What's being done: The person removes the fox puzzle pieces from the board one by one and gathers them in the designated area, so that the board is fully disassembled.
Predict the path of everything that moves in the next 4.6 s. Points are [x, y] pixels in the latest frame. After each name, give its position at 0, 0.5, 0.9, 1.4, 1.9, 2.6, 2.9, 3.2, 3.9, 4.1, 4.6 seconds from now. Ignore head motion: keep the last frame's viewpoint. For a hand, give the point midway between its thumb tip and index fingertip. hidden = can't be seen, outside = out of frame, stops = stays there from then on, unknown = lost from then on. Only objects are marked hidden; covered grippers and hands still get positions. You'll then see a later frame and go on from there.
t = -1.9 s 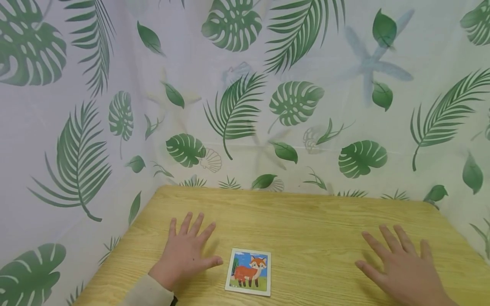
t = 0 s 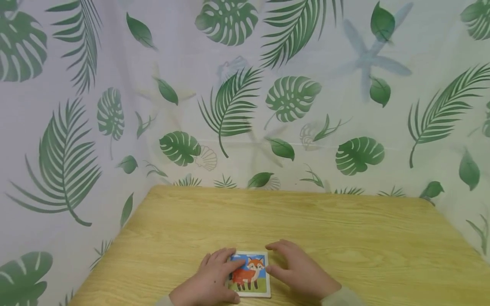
fox face corner puzzle piece: [260, 263] [260, 263] [260, 263] [259, 261] [259, 260] [259, 261] [259, 260] [262, 258] [270, 257] [283, 255] [320, 249]
right hand: [271, 247] [267, 251] [267, 252] [267, 251] [266, 251] [266, 251] [265, 249] [265, 247] [275, 243] [287, 242] [320, 236]

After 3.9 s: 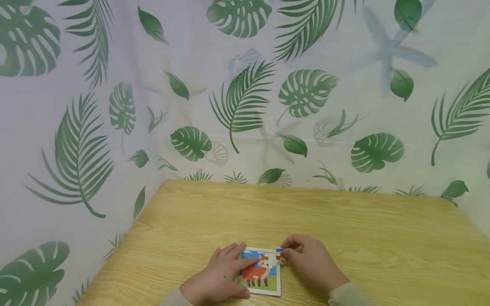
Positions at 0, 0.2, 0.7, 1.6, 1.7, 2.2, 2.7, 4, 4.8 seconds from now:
fox face corner puzzle piece: [281, 256] [295, 254] [333, 250] [355, 250] [355, 250] stops
right hand: [286, 242] [298, 241] [332, 236] [352, 236] [351, 238] [351, 239] [352, 233] [277, 249] [269, 251]

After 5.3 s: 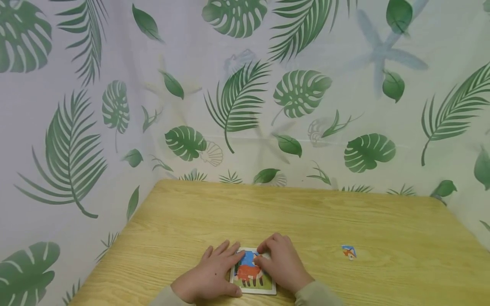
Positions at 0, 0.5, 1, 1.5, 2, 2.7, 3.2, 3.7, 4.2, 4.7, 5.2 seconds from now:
blue sky and fox ear puzzle piece: [252, 257] [250, 255] [251, 255] [251, 254] [259, 248] [294, 245] [310, 247] [318, 246] stops
right hand: [262, 247] [263, 245] [262, 244] [263, 241] [269, 237] [301, 233] [314, 236] [322, 235] [321, 234] [322, 233] [312, 231]

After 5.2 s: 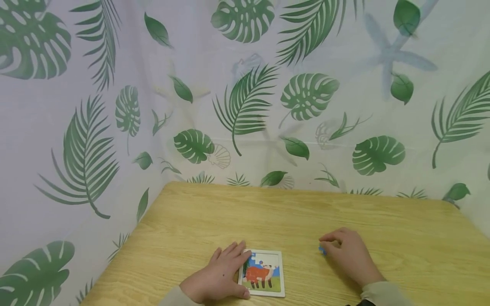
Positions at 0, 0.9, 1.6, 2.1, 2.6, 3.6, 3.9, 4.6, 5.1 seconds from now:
treetop and cloud corner puzzle piece: [251, 258] [251, 258] [251, 258] [251, 258] [251, 258] [250, 258] [252, 259] [256, 259] [264, 260]
right hand: [320, 234] [275, 247] [262, 253] [262, 253] [262, 251] [259, 251] [260, 248] [265, 246] [271, 242]

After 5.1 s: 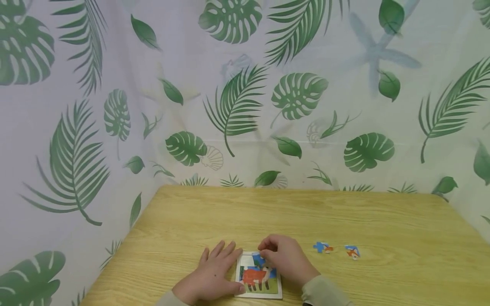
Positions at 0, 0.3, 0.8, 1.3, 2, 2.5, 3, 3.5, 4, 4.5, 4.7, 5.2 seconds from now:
treetop and cloud corner puzzle piece: [259, 260] [263, 257] [272, 252] [288, 248] [301, 246] stops
right hand: [265, 242] [270, 241] [279, 238] [294, 234] [305, 232] [304, 234] [302, 234] [302, 234] [303, 231] [301, 234] [296, 238] [280, 254]

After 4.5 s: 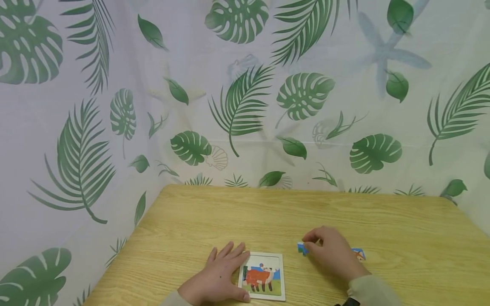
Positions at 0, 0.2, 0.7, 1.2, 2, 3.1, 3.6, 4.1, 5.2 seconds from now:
fox chest puzzle piece: [273, 275] [273, 275] [273, 275] [273, 275] [272, 275] [274, 270] [299, 268] [342, 268] [365, 275]
right hand: [306, 235] [301, 240] [285, 255] [279, 263] [279, 265] [283, 255] [307, 254] [344, 254] [365, 258]

